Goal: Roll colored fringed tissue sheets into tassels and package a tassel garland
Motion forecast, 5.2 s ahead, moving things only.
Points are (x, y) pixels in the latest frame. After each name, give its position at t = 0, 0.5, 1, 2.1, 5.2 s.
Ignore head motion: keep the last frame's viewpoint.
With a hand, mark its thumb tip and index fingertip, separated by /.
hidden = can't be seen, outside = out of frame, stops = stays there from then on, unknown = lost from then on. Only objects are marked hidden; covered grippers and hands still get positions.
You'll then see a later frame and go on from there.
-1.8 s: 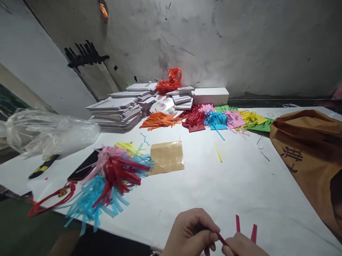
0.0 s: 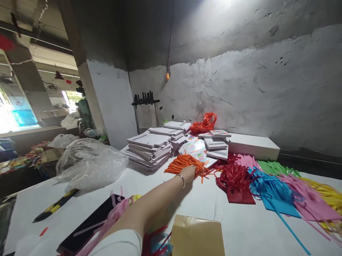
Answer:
stack of orange fringed tissue: (184, 166) (181, 165) (195, 168) outside hidden
left hand: (195, 175)/(193, 170) (193, 168)/(192, 164) (195, 152)/(194, 152) unknown

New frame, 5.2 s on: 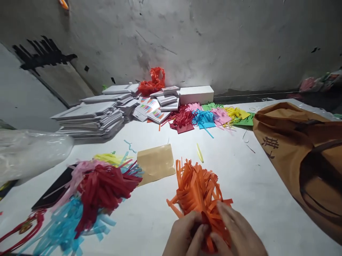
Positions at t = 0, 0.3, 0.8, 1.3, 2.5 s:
left hand: (204, 226)/(204, 233) (196, 228)/(198, 235) (194, 226)/(192, 236) (194, 226)/(194, 232) (186, 218)/(189, 225)

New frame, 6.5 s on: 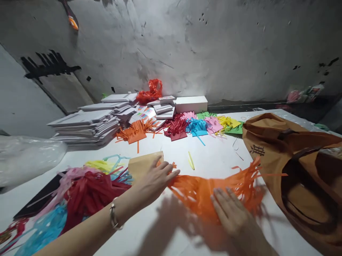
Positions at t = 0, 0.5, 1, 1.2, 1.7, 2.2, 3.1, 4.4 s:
orange fringed tissue sheet: (211, 196) (202, 216) (204, 218) (203, 220) (204, 221) (204, 221) (203, 216) (202, 215)
left hand: (165, 180)/(178, 175) (197, 229)/(201, 224) (192, 234)/(195, 223) outside/(196, 230) (199, 245)/(196, 241) (191, 225)/(193, 239) (198, 221)/(199, 218) (193, 217)/(194, 220)
right hand: (226, 213)/(214, 198) (215, 239)/(209, 216) (225, 247)/(215, 236) (216, 239)/(207, 238) (215, 237)/(210, 238) (217, 226)/(213, 227) (211, 225)/(204, 223) (206, 222)/(199, 223)

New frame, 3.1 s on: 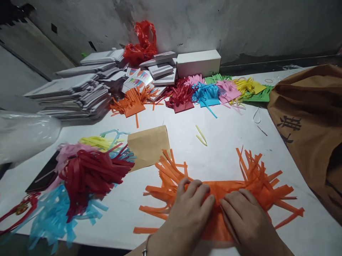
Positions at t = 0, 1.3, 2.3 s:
left hand: (210, 203)/(211, 200) (204, 198)/(206, 202) (200, 203)/(198, 210)
right hand: (228, 210)/(217, 205) (221, 208)/(212, 205) (234, 211)/(229, 211)

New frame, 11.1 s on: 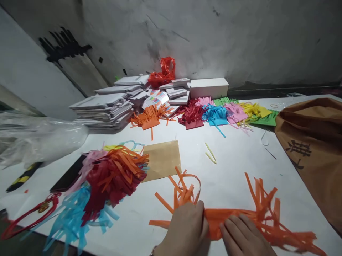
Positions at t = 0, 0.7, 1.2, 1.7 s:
orange fringed tissue sheet: (219, 221) (219, 226) (219, 230) (214, 234)

